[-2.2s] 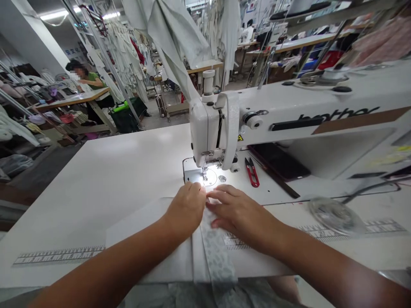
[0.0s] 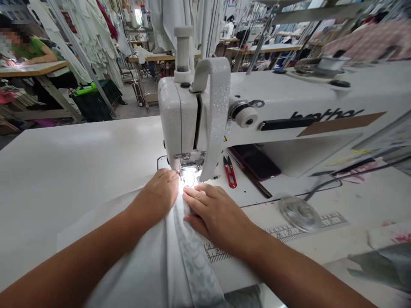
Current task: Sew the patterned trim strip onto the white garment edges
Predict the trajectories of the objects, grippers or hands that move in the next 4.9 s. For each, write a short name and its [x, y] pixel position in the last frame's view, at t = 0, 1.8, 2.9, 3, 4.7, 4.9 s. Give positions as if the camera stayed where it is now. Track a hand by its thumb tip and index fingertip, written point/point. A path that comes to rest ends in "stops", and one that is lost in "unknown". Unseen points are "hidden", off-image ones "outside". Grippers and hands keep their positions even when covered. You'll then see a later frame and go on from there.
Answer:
white garment with patterned trim: [164, 257] outside outside outside outside [152, 300]
left hand: [176, 184]/[180, 185] outside unknown

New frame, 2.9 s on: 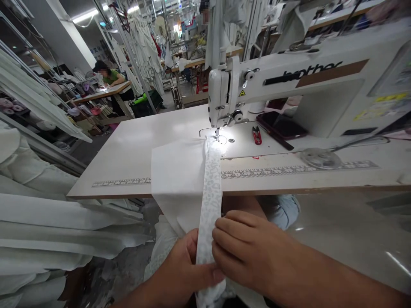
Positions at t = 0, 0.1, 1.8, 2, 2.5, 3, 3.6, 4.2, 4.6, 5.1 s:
white garment with patterned trim: [189, 188] [193, 189] [206, 187] [204, 182] [197, 161] [193, 161] [191, 162] [197, 165] [196, 156] [197, 154]
left hand: [229, 277]/[222, 241] [223, 248]/[218, 233] [219, 149]/[220, 149] [216, 144]/[218, 144] [229, 164]/[230, 151] [233, 179]/[237, 169] [233, 179]/[237, 173] [223, 149]/[227, 149] [215, 137]/[215, 141] [209, 128]/[208, 132]
right hand: [219, 258]/[221, 260] [248, 260]/[228, 254] [260, 230]/[251, 240] [259, 219]/[248, 225] [256, 209]/[241, 211] [255, 210]/[239, 207] [250, 209]/[238, 207] [239, 176]/[227, 175] [233, 157]/[224, 156] [225, 146]/[220, 145]

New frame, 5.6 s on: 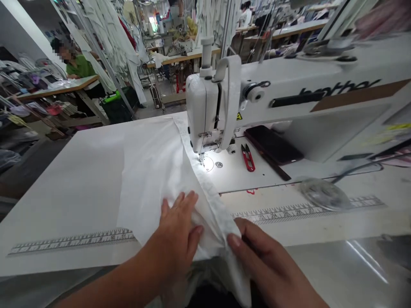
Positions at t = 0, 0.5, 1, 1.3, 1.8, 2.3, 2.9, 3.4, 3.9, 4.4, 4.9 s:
white garment with patterned trim: [170, 184] [153, 200] [160, 198] [160, 201] [153, 201] [156, 199] [157, 195] [157, 191] [157, 182] [165, 185] [170, 180]
left hand: [193, 226]/[198, 198] [198, 213]/[201, 214] [207, 254]/[213, 260] [189, 271]/[195, 271] [177, 265]/[185, 269] [179, 260]/[180, 263] [183, 272]/[195, 278] [195, 252]/[193, 258] [219, 225]/[215, 222] [234, 217]/[231, 220] [266, 253]/[266, 252]
right hand: [226, 234]/[215, 237] [197, 256]/[197, 260] [215, 228]/[195, 228] [213, 236]/[199, 251] [185, 254]/[175, 255] [194, 261]/[179, 257] [188, 254]/[193, 267] [196, 249]/[206, 269] [207, 254]/[213, 266] [246, 216]/[247, 197] [267, 270]/[268, 250]

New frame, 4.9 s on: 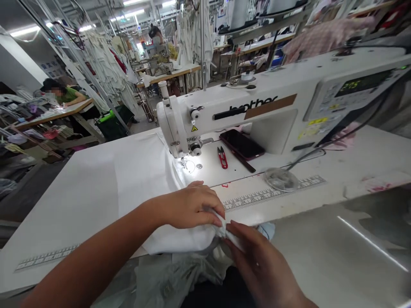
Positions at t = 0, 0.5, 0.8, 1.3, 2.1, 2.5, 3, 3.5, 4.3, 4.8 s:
white garment with patterned trim: [153, 181] [154, 183] [155, 179] [148, 184] [148, 191] [148, 186] [154, 187] [154, 180] [157, 180] [157, 182]
left hand: [223, 225]/[224, 225] [222, 232]/[218, 215] [186, 212]/[180, 184] [178, 185]/[181, 182] [202, 214]/[197, 196] [197, 210]/[195, 192] [200, 226]/[203, 227] [190, 199]/[194, 202] [180, 170]/[183, 172] [178, 169]/[179, 173]
right hand: [232, 243]/[228, 225] [230, 226]/[213, 224] [223, 240]/[213, 237] [199, 250]/[196, 242] [212, 250]/[205, 246] [216, 236]/[203, 231] [210, 242]/[201, 222] [200, 208]/[193, 198] [196, 176]/[186, 173] [194, 176]/[189, 174]

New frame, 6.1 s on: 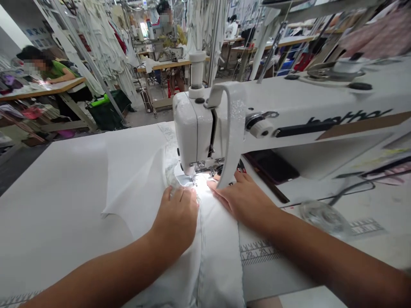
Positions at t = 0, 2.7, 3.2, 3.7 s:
white garment with patterned trim: [173, 222] [182, 225] [183, 229] [178, 240]
left hand: [194, 205]/[198, 194] [192, 194]/[194, 181] [192, 193]/[195, 183] [185, 199]/[189, 185]

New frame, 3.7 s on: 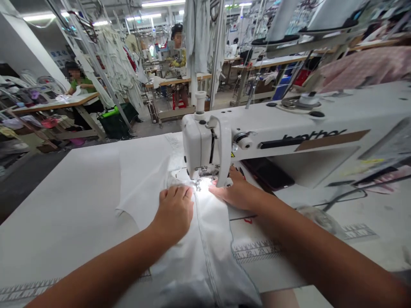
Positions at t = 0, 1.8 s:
white garment with patterned trim: [183, 238] outside

